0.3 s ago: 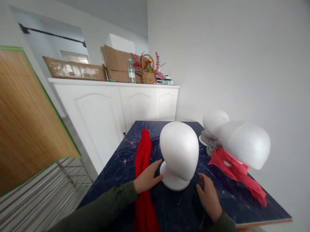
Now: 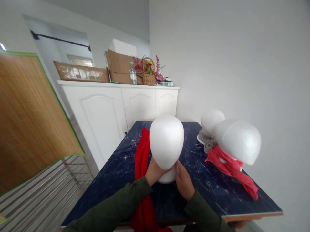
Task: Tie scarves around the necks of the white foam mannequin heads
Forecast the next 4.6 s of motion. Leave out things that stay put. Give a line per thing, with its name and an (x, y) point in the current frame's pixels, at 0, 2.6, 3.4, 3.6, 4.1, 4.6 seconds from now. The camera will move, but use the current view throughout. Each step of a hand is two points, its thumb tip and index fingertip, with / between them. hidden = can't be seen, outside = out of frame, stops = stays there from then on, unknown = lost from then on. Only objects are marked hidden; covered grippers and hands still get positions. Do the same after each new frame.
white foam mannequin head: (167, 146) (131, 122) stops
coral pink scarf: (229, 167) (193, 193) (166, 162) (168, 149) (193, 153) (151, 177)
left hand: (171, 167)/(165, 151) (191, 185)/(191, 192) (163, 153)/(164, 153) (158, 145)/(159, 141) (126, 115)/(127, 116) (153, 130)/(152, 126)
right hand: (176, 173)/(173, 157) (201, 188)/(199, 190) (218, 168)/(217, 171) (221, 149)/(222, 151) (280, 217)/(251, 180) (161, 212)/(155, 201)

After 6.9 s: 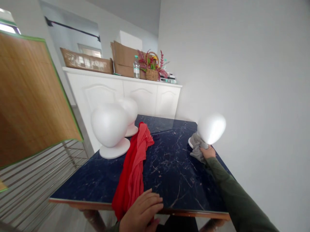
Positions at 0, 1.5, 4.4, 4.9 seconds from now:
white foam mannequin head: (210, 131) (201, 163) stops
gray scarf: (198, 148) (183, 208) (242, 138) (137, 153)
left hand: (154, 216)/(165, 208) (188, 188)/(188, 186) (165, 76)/(169, 76) unknown
right hand: (201, 146)/(203, 146) (190, 185)/(183, 183) unknown

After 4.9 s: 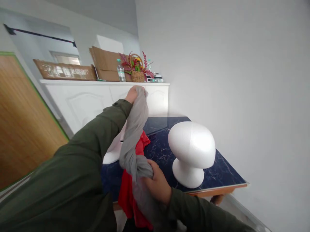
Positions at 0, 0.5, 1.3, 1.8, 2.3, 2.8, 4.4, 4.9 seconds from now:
white foam mannequin head: (191, 151) (191, 151) (102, 154) (76, 169) (73, 168) (73, 168) (73, 168) (66, 167)
gray scarf: (133, 151) (144, 173) stops
right hand: (142, 179)/(142, 161) (198, 187)/(200, 192) (142, 196)/(133, 168) (125, 203)/(114, 185) (178, 178)/(173, 171) stops

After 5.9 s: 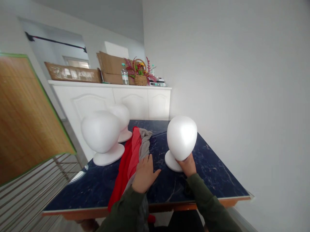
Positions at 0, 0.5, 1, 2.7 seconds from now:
gray scarf: (144, 151) (145, 167) (165, 182) (193, 167)
left hand: (159, 170)/(153, 156) (144, 168)/(145, 168) (145, 172)/(151, 167) (159, 151)/(166, 155)
right hand: (177, 157)/(185, 147) (160, 169)/(153, 176) (173, 184)/(172, 195) (193, 161)/(193, 153)

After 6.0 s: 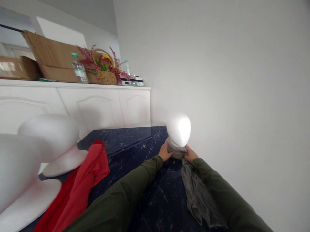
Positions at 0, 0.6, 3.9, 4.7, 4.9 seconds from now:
coral pink scarf: (83, 184) (83, 184) outside outside outside
gray scarf: (188, 169) (196, 182) stops
left hand: (174, 155)/(170, 142) outside unknown

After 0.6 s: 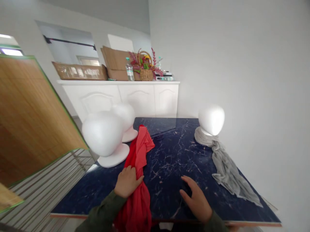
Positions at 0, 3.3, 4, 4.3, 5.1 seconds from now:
coral pink scarf: (141, 162) (199, 187) (139, 168) (139, 169) (137, 190)
right hand: (182, 192)/(181, 180) (196, 177)/(192, 178) (176, 186)/(172, 188) (171, 188)/(168, 189) (157, 207)/(153, 212)

